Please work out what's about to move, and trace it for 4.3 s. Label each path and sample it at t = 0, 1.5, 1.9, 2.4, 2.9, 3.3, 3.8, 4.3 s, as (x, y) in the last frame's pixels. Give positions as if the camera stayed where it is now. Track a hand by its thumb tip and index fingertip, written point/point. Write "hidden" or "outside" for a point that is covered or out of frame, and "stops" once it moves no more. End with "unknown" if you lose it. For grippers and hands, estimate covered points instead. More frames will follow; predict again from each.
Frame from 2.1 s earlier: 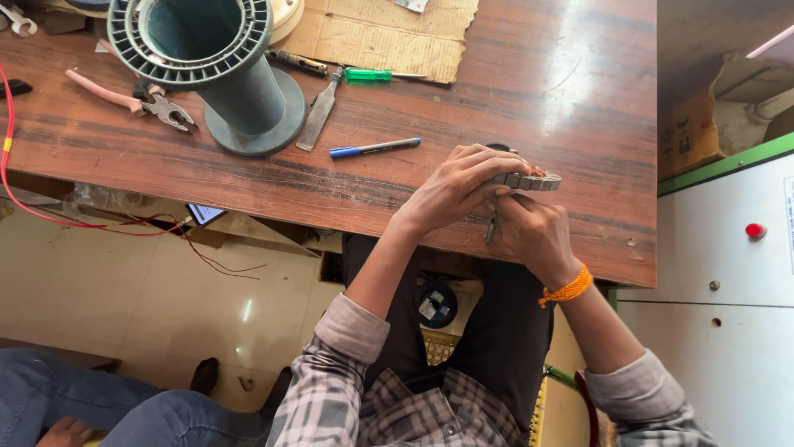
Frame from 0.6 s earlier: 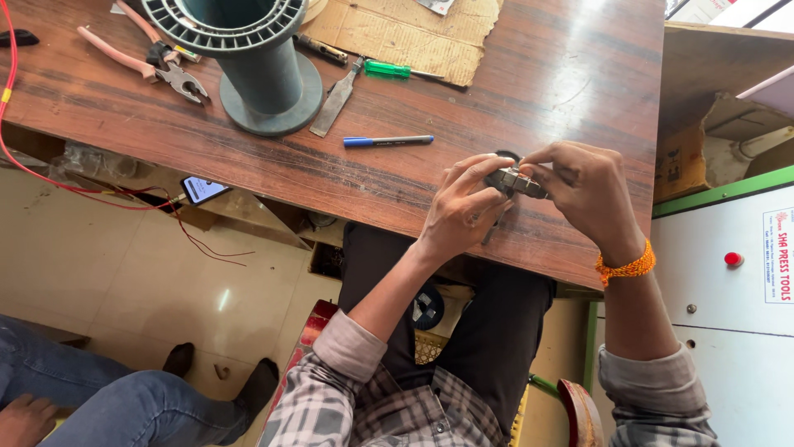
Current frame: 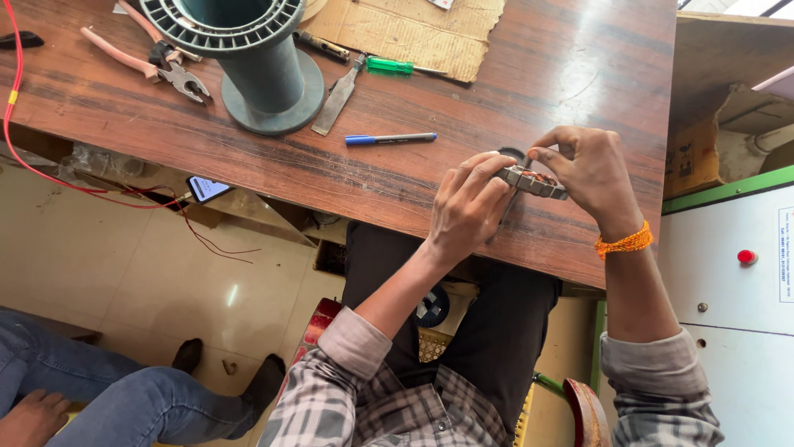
gray motor stator with copper windings and shaft: (531, 183) (534, 183) (534, 180) (528, 179) (531, 181) (531, 181) (524, 180) (513, 175)
left hand: (514, 191)/(506, 189) (520, 189)/(545, 152) (532, 188)/(566, 147) (519, 190)/(547, 156) (514, 193)/(539, 155) (509, 192)/(532, 159) (478, 188)/(514, 169) (478, 212)/(506, 193)
right hand: (536, 151)/(535, 146) (518, 214)/(514, 199) (534, 219)/(516, 200) (526, 226)/(511, 205) (527, 227)/(512, 205) (522, 218)/(508, 205) (516, 220)/(503, 204) (514, 229)/(504, 212)

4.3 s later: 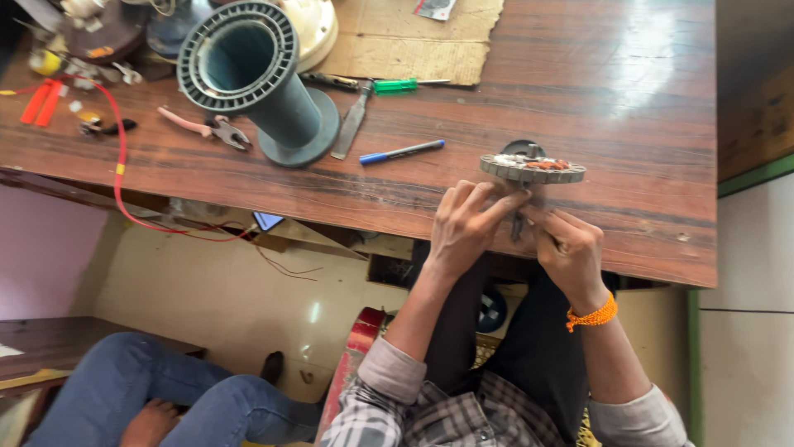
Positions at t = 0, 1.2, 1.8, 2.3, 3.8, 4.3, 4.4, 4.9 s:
gray motor stator with copper windings and shaft: (532, 169) (543, 166) (547, 173) (548, 172) (537, 170) (550, 170) (551, 172) (539, 177)
left hand: (502, 211)/(524, 188) (539, 180)/(538, 184) (543, 185)/(555, 157) (546, 186)/(555, 156) (535, 191)/(525, 186) (535, 180)/(528, 176) (536, 185)/(550, 166) (539, 195)/(552, 161)
right hand: (544, 224)/(529, 207) (562, 128)/(562, 121) (610, 153)/(618, 145) (559, 207)/(558, 203) (546, 156)/(544, 149) (567, 126)/(569, 119) (575, 126)/(577, 120) (573, 183)/(573, 172)

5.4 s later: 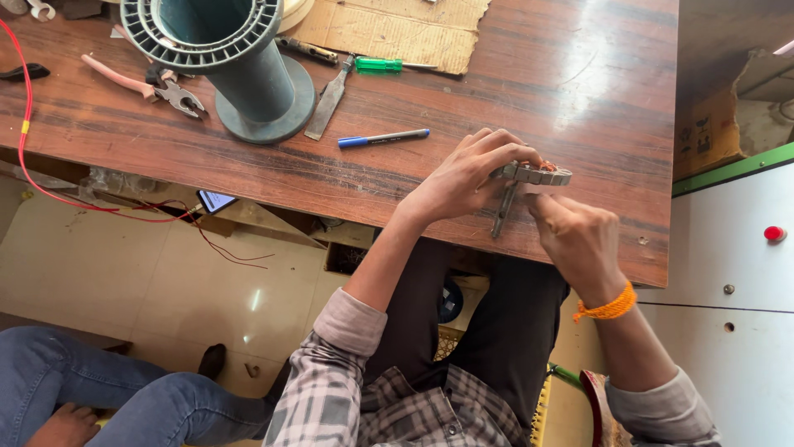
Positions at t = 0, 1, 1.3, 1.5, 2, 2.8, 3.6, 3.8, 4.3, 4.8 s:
gray motor stator with copper windings and shaft: (530, 174) (521, 173) (501, 167) (503, 165) (515, 169) (531, 168) (531, 165) (531, 166) (530, 164) (511, 162)
left hand: (513, 187)/(538, 157) (496, 194)/(493, 185) (502, 191)/(493, 183) (501, 190)/(492, 186) (506, 181)/(488, 182) (519, 179)/(533, 151) (512, 189)/(533, 149) (504, 190)/(541, 186) (505, 198)/(508, 193) (514, 198)/(498, 199)
right hand: (531, 205)/(528, 200) (520, 220)/(517, 203) (513, 164)/(514, 157) (516, 155)/(515, 146) (526, 148)/(526, 143) (568, 172)/(569, 162) (513, 190)/(510, 184) (513, 197)/(512, 196) (518, 237)/(512, 224) (536, 163)/(540, 161)

